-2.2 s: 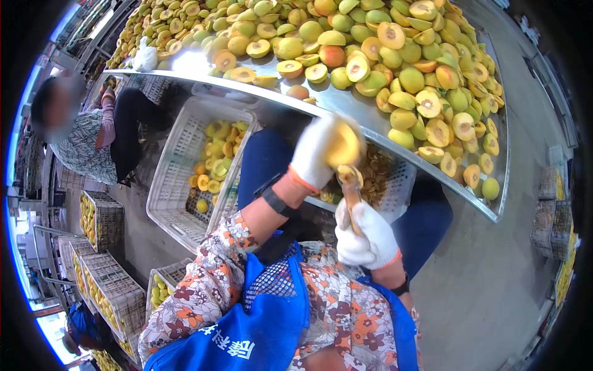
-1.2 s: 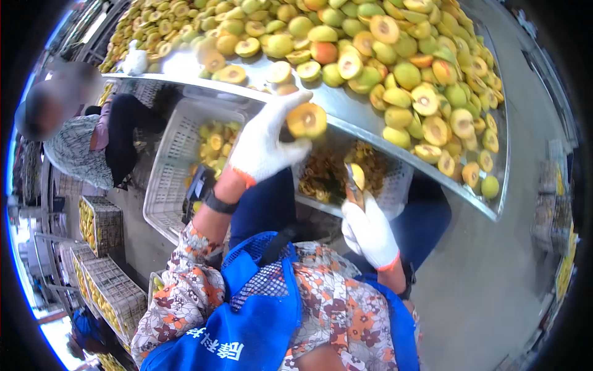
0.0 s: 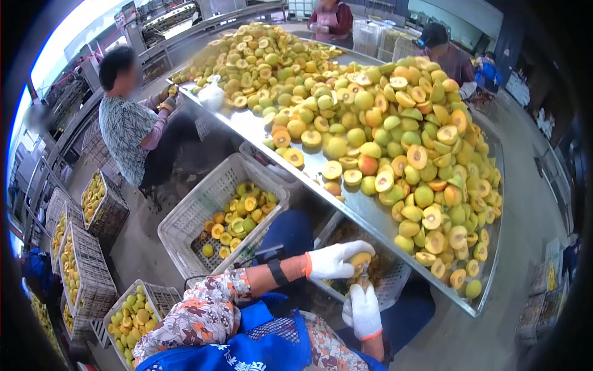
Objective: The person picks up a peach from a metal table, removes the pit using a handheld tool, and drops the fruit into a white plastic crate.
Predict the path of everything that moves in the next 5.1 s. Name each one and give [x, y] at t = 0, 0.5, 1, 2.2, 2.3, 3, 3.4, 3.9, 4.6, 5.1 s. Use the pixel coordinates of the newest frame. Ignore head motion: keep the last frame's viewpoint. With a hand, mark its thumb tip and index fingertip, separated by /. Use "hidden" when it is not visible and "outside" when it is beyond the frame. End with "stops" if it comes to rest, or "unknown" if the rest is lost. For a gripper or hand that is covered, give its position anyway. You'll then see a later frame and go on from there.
wooden-handled pitting tool: [364, 280] [367, 279] [368, 282] [358, 287] [357, 285] [354, 286] stops
yellow peach half: [359, 261] [364, 264] [366, 267] [357, 271] [357, 268] [358, 267] [357, 271] stops
left hand: [352, 271]/[372, 252] [356, 278]/[374, 248] [358, 278]/[378, 258] [351, 280]/[368, 262] [352, 280]/[367, 262] [363, 267]/[364, 267] stops
right hand: [354, 286]/[354, 284] [355, 284]/[363, 278] [357, 289]/[356, 288] [348, 292]/[348, 292] [348, 291]/[348, 293] [346, 293]/[341, 295] [348, 298]/[345, 303] [348, 299]/[346, 307] [355, 294]/[348, 302] [347, 296]/[344, 301]

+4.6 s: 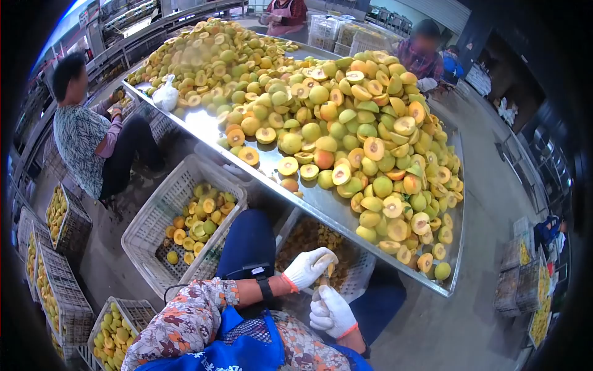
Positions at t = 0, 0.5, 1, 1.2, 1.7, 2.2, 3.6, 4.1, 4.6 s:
wooden-handled pitting tool: [323, 281] [320, 283] [314, 284] [318, 285] [319, 282] [310, 264] [333, 259] [336, 266] [326, 267]
yellow peach half: [328, 267] [324, 268] [321, 271] [325, 270] [327, 267] [319, 248] [289, 221] hidden hidden
yellow-orange peach half: [247, 156] [247, 156] [247, 156] [247, 156] [247, 156] [247, 156] [247, 156] [247, 156] [263, 176]
left hand: [331, 257]/[334, 262] [328, 259]/[331, 265] [326, 257]/[329, 266] [328, 256]/[331, 265] [332, 253]/[335, 261] [313, 228]/[326, 237] [282, 201]/[288, 204] [236, 172]/[231, 165] [269, 159]/[271, 148]
right hand: [324, 289]/[318, 297] [316, 291]/[314, 296] [312, 293]/[310, 300] [318, 294]/[314, 301] [325, 287]/[313, 296] [317, 273]/[303, 286] [335, 269]/[326, 276] [336, 273]/[329, 280] [323, 276]/[319, 283]

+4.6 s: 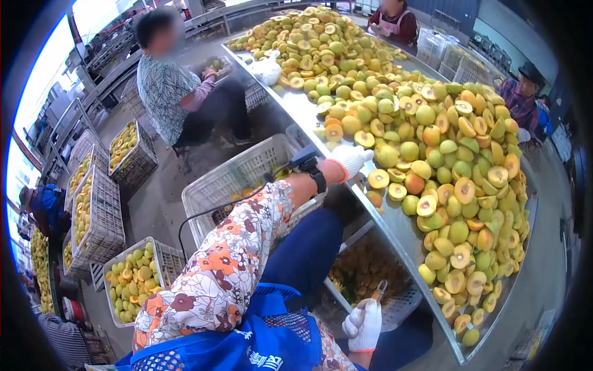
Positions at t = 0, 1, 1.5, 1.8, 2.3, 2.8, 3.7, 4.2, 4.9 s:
wooden-handled pitting tool: [378, 294] [381, 288] [375, 292] [374, 295] [368, 299] [358, 306] [360, 275] [359, 310] [380, 305]
yellow-orange peach half: [354, 181] [386, 272] [389, 275] [385, 279] [380, 279] [375, 284] [366, 251] [374, 291] hidden
left hand: [362, 165]/[367, 155] [392, 250]/[396, 261] [397, 256]/[394, 270] [402, 261]/[392, 279] [393, 269]/[387, 272] [382, 278]/[383, 282] [372, 242]/[378, 246] [380, 272]/[383, 285] [329, 175]/[328, 164]
right hand: [371, 302]/[364, 307] [367, 302]/[368, 294] [364, 300]/[370, 297] [364, 303]/[363, 301] [365, 303]/[357, 310] [360, 311]/[348, 320] [364, 279]/[350, 298] [366, 312]/[350, 320] [375, 312]/[370, 318]

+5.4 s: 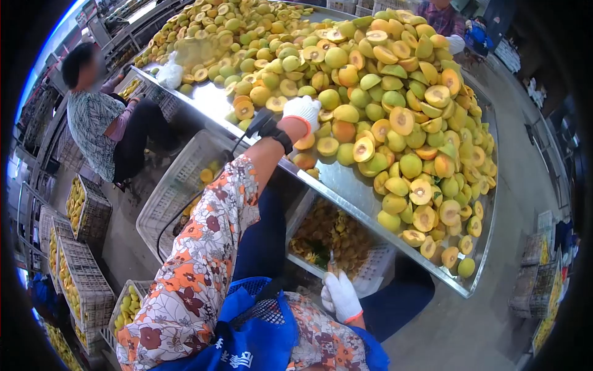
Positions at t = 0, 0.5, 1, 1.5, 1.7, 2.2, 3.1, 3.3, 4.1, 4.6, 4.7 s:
wooden-handled pitting tool: [333, 267] [343, 252] [319, 246] [324, 248] [323, 247] [320, 248] [326, 245] [328, 252] hidden hidden hidden
large yellow-green peach half: [310, 111] [306, 161] [309, 223] [307, 225] [308, 221] [311, 227] [314, 222] [318, 224] [314, 248] [322, 247] [320, 240]
left hand: [314, 124]/[311, 111] [285, 140]/[314, 148] [290, 199]/[312, 202] [286, 207]/[314, 196] [289, 213]/[317, 193] [301, 232]/[320, 201] [314, 221]/[322, 204] [320, 230]/[325, 214] [323, 259]/[327, 238] [328, 251]/[334, 246] [331, 247]/[336, 243]
right hand: [327, 276]/[328, 281] [329, 266]/[334, 263] [305, 260]/[319, 252] [307, 262]/[319, 253] [309, 259]/[322, 249] [303, 264]/[311, 251] [311, 256]/[325, 248] [311, 263]/[315, 250] [310, 278]/[315, 260] [316, 284]/[318, 281] [318, 278]/[319, 286]

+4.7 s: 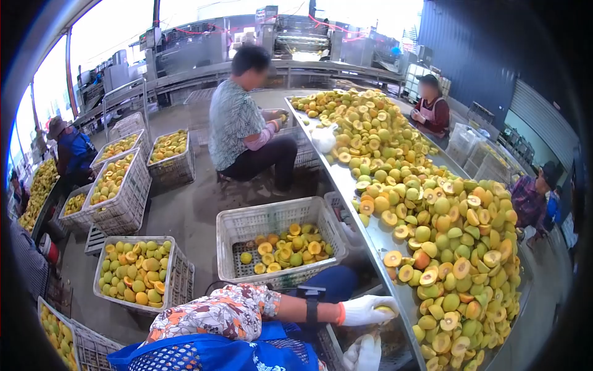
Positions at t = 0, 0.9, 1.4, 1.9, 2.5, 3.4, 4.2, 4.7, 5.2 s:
wooden-handled pitting tool: hidden [380, 339] [385, 332] [383, 328] [379, 337] [370, 328] [370, 333] [372, 333] [363, 339]
large yellow-green peach half: [385, 311] [390, 327] [394, 328] [396, 322] hidden hidden hidden hidden hidden
orange-skinned peach half: [392, 259] [392, 259] [392, 259] [392, 259] [392, 259] [371, 311] [383, 319] [384, 318] [375, 330]
left hand: [392, 316]/[393, 317] [398, 325]/[399, 326] [402, 319]/[402, 326] [402, 313]/[405, 323] [388, 256]/[396, 239] [385, 289]/[384, 304] [393, 308]/[386, 317] [391, 314]/[390, 320] [392, 325]/[376, 332]
right hand: [364, 337]/[360, 343] [377, 343]/[369, 348] [384, 337]/[377, 341] [383, 333]/[371, 337] [375, 345]/[366, 349] [361, 332]/[368, 334] [359, 337]/[366, 336] [362, 337]/[367, 336] [356, 342]/[350, 344]

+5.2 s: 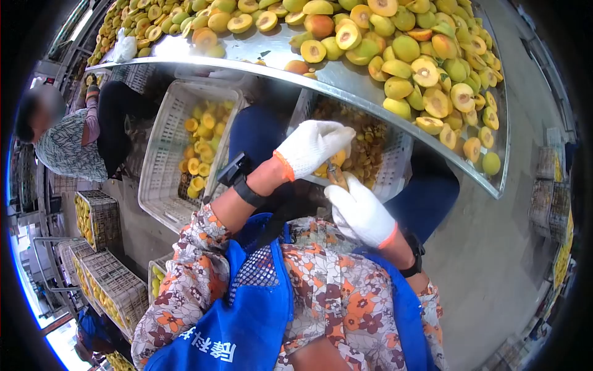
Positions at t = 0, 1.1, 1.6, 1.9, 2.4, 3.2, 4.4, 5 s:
wooden-handled pitting tool: [336, 175] [338, 168] [342, 164] [344, 162] [343, 158] [336, 159] [356, 143] [350, 159]
orange-skinned peach half: [337, 155] [347, 147] [350, 145] [351, 140] [350, 140] [342, 134] hidden hidden
yellow-green peach half: [313, 51] [313, 51] [313, 51] [313, 51] [313, 51] [313, 51] [326, 109] [345, 133]
left hand: [352, 132]/[342, 154] [344, 123]/[353, 142] [350, 118]/[355, 143] [344, 111]/[354, 135] [348, 109]/[355, 134] [317, 100]/[344, 117] [326, 96]/[333, 92] [337, 109]/[344, 113]
right hand: [330, 190]/[329, 191] [335, 178]/[335, 186] [341, 176]/[339, 189] [346, 172]/[342, 189] [346, 169]/[342, 184] [347, 169]/[338, 192] [346, 164]/[348, 157] [339, 173]/[354, 159]

